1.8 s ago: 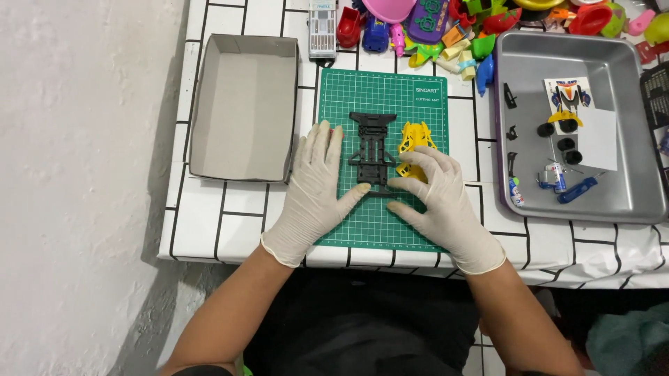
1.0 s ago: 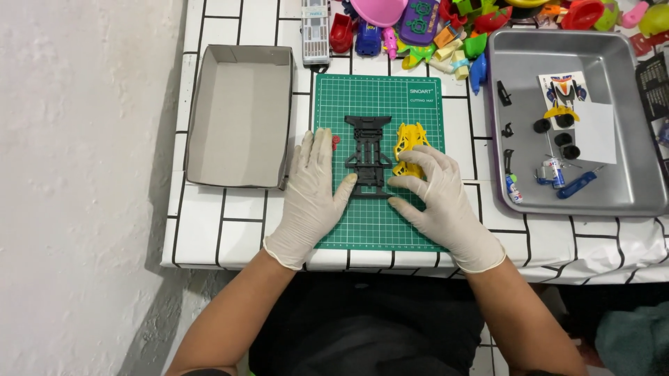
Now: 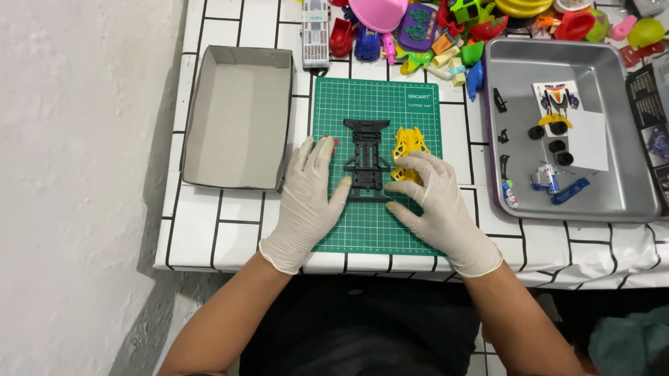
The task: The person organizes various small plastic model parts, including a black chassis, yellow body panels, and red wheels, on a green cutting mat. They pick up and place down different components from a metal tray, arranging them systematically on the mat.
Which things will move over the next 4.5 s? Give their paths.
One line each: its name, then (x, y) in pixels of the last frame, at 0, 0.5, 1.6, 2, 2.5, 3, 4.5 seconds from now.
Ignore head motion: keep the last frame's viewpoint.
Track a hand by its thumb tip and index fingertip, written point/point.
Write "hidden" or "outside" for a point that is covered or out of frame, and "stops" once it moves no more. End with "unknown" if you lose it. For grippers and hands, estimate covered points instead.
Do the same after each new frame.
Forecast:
black wheel: (536, 133) (536, 133) (536, 133) (536, 133) (536, 133) hidden (412, 79)
black wheel: (565, 159) (565, 159) (565, 159) (565, 159) (565, 159) (567, 157) (451, 110)
left hand: (347, 178)/(331, 138) (350, 180)/(339, 143) (364, 185)/(361, 163) (389, 183)/(386, 176) (559, 129)/(553, 127) (530, 128)/(535, 130) (409, 90)/(420, 73)
right hand: (389, 204)/(386, 189) (390, 204)/(388, 190) (398, 191)/(402, 192) (426, 183)/(425, 186) (643, 138)/(644, 132) (570, 160)/(569, 152) (452, 121)/(442, 106)

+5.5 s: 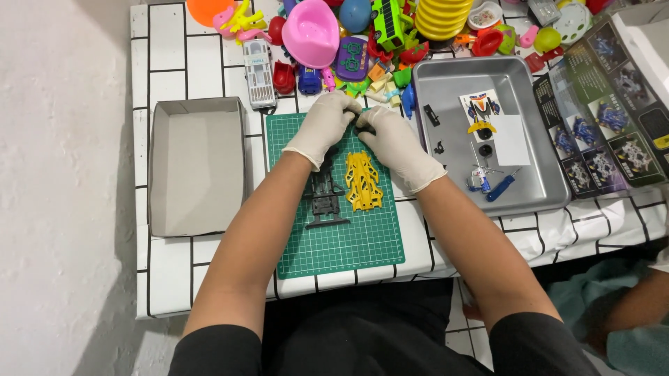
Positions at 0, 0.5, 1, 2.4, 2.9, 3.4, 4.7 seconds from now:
black wheel: (484, 133) (484, 133) hidden (472, 102) (370, 102) hidden (368, 120)
black wheel: (485, 150) (485, 150) hidden (498, 141) (397, 132) (374, 131) (371, 129)
left hand: (351, 114)/(360, 110) (352, 115)/(360, 111) (391, 101)/(397, 93) (481, 106)/(490, 104) (377, 109)/(384, 97) (367, 117)/(368, 114) (357, 132)/(369, 109)
right hand: (362, 134)/(358, 127) (361, 134)/(358, 125) (434, 122)/(433, 114) (492, 147)/(487, 140) (402, 138)/(391, 128) (381, 139)/(373, 128) (374, 134)/(367, 115)

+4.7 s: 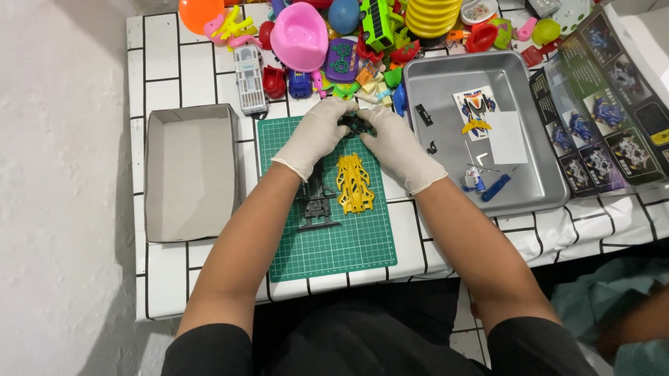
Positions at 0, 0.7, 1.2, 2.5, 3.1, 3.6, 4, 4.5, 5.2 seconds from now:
left hand: (348, 131)/(359, 108) (347, 123)/(356, 97) (290, 239)/(286, 217) (292, 249)/(279, 227) (289, 243)/(278, 224) stops
right hand: (363, 133)/(356, 113) (363, 134)/(360, 109) (388, 227)/(385, 224) (390, 231)/(406, 249) (478, 185)/(468, 177) (476, 198)/(482, 188) (482, 174)/(476, 170) (479, 174)/(473, 170) (456, 185)/(446, 184)

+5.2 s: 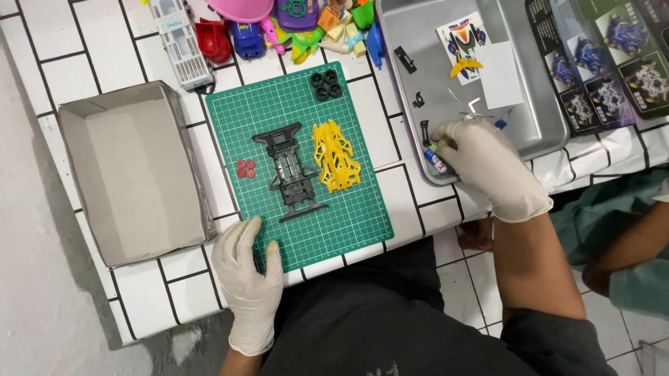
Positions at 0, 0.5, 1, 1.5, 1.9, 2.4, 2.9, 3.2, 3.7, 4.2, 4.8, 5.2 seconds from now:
small green gear: (440, 144) (439, 148) (437, 152) (394, 177) (362, 195) (324, 215) stops
small white gear: hidden hidden (440, 158) (397, 181) (366, 197) (331, 215) stops
left hand: (267, 239)/(255, 222) (267, 240)/(255, 223) (260, 243)/(250, 226) (313, 246)/(309, 230) (319, 242)/(317, 224) (329, 245)/(323, 218) (328, 245)/(321, 217) (329, 245)/(321, 216) (330, 245)/(322, 216) (329, 244)/(323, 213) (327, 243)/(324, 215) (315, 244)/(308, 218)
right hand: (445, 145)/(434, 143) (442, 151)/(436, 153) (441, 162)/(441, 149) (329, 225)/(323, 219) (325, 219)/(322, 218) (333, 217)/(332, 210) (337, 214)/(335, 210) (335, 213)/(334, 211) (333, 215)/(336, 213) (335, 214)/(334, 211) (335, 212)/(334, 211) (435, 163)/(431, 167)

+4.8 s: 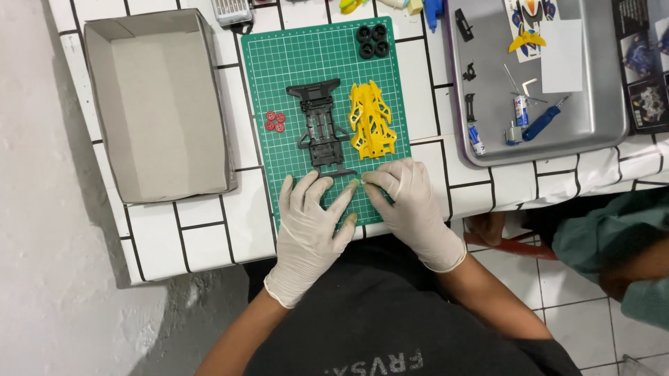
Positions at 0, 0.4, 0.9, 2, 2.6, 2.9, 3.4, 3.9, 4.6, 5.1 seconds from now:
small silver motor: (513, 135) (513, 135) (513, 136) (511, 136) (361, 189) (349, 189) stops
blue and white battery: (521, 111) (521, 111) (521, 111) (521, 111) (521, 111) (521, 111) (521, 111) (521, 111) (520, 111) (494, 118)
left hand: (353, 212)/(355, 182) (343, 211)/(340, 182) (335, 209)/(335, 187) (334, 208)/(336, 187) (334, 209)/(333, 186) (335, 207)/(336, 191) (337, 207)/(340, 190) (339, 207)/(339, 187) (331, 192)/(329, 173) (321, 191)/(319, 175)
right hand: (365, 182)/(366, 180) (485, 142)/(481, 145) (511, 141)/(518, 138) (521, 138)/(515, 118) (364, 194)/(359, 171) (351, 193)/(345, 171) (350, 198)/(346, 180) (425, 161)/(425, 158) (524, 127)/(520, 101) (523, 104)/(531, 103)

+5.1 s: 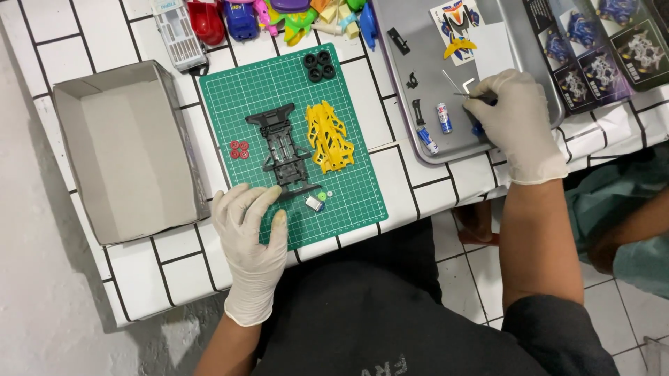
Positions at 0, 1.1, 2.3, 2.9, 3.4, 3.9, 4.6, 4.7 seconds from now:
small L-shaped metal piece: (467, 84) (468, 87) (447, 93) (357, 162) (293, 211) (290, 208) (286, 204) (286, 204)
left hand: (278, 206)/(275, 191) (261, 205)/(261, 191) (246, 220)/(247, 201) (285, 221)/(274, 206) (289, 219)/(281, 209) (306, 227)/(294, 195) stops
right hand: (465, 102)/(472, 100) (480, 84)/(471, 81) (451, 95)/(451, 90) (298, 205)/(299, 208) (299, 206)/(298, 203) (308, 204)/(304, 200) (319, 203)/(315, 197) (322, 202)/(317, 196)

